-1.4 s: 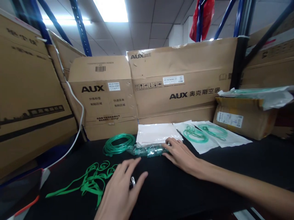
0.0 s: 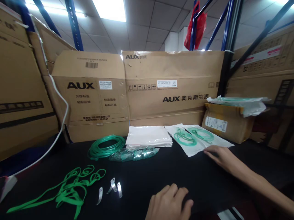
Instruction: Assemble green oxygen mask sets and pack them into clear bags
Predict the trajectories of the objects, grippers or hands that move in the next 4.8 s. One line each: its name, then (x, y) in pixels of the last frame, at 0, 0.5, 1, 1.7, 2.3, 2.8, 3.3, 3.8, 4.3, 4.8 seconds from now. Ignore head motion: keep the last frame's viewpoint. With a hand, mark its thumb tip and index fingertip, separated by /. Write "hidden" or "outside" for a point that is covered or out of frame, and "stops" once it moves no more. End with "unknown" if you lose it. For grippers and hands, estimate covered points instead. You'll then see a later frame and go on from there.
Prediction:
clear bag with white backing: (186, 139) (186, 139) (182, 139) (183, 135) (181, 137) (193, 137) (181, 155) (148, 134) (152, 136) (152, 138)
coiled green oxygen tubing: (186, 138) (186, 138) (183, 138) (184, 136) (182, 137) (192, 134) (187, 154) (203, 171) (190, 172) (192, 167)
clear green oxygen mask: (181, 133) (181, 133) (179, 133) (180, 132) (178, 133) (184, 127) (177, 143) (223, 166) (209, 169) (211, 167)
green elastic strap: hidden hidden hidden hidden hidden (187, 130) (180, 147) (211, 162) (199, 158) (201, 161)
left hand: (184, 202)/(187, 195) (186, 205)/(187, 198) (188, 206)/(188, 198) (187, 206)/(188, 198) (185, 204)/(186, 198) (166, 150)/(168, 151) (154, 130)/(151, 133) (133, 128)/(130, 124) (159, 138)/(157, 134) (210, 183)/(194, 172)
right hand: (206, 151)/(203, 153) (198, 150)/(195, 147) (192, 148)/(195, 150) (193, 143)/(192, 144) (185, 144)/(185, 141) (209, 147)/(199, 141) (209, 164)/(195, 159) (202, 187)/(199, 185) (200, 171)/(196, 165) (213, 169)/(204, 156)

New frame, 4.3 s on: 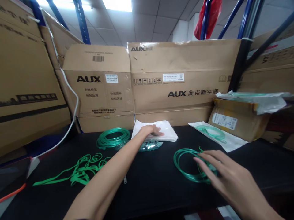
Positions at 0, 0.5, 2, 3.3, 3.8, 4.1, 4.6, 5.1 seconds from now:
coiled green oxygen tubing: (192, 165) (195, 161) (178, 172) (176, 194) (131, 130) (113, 104) (115, 136) (115, 136)
clear green oxygen mask: (212, 164) (215, 163) (212, 202) hidden hidden hidden (175, 140) (179, 171)
green elastic strap: (202, 153) (204, 156) (195, 184) hidden hidden hidden (171, 170) (175, 183)
left hand: (162, 132)/(161, 128) (212, 178)/(197, 166) (193, 197)/(185, 192) outside unknown
right hand: (203, 165)/(198, 159) (217, 165)/(208, 152) (205, 207)/(193, 182) unknown

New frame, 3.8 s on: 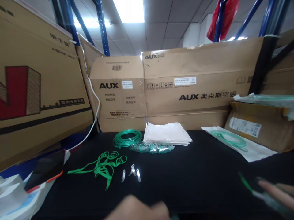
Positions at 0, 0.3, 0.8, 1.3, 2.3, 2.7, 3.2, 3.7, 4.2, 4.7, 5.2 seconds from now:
coiled green oxygen tubing: (145, 130) (129, 106) (129, 135) stops
clear green oxygen mask: hidden hidden (188, 142) (192, 173) (199, 168) (196, 173) (196, 176) (211, 161) (202, 164) (201, 167) (191, 173)
green elastic strap: hidden hidden (184, 170) (187, 184) (178, 165) (166, 156) (167, 156) (177, 169) (106, 141) (110, 164) (110, 164)

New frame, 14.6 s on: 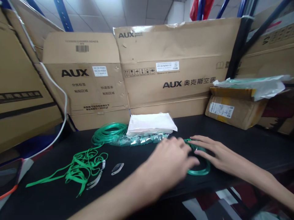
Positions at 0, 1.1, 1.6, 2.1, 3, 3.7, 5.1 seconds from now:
coiled green oxygen tubing: (195, 160) (159, 172) (131, 133) (106, 99) (109, 132) stops
clear green oxygen mask: (191, 147) (178, 190) (192, 172) (204, 157) (173, 163) (182, 152) (188, 151)
green elastic strap: (187, 142) (156, 168) (171, 163) (185, 157) (166, 174) (171, 163) (150, 175)
left hand: (194, 160)/(185, 154) (167, 192)/(165, 190) unknown
right hand: (196, 151)/(189, 141) (178, 203)/(167, 181) unknown

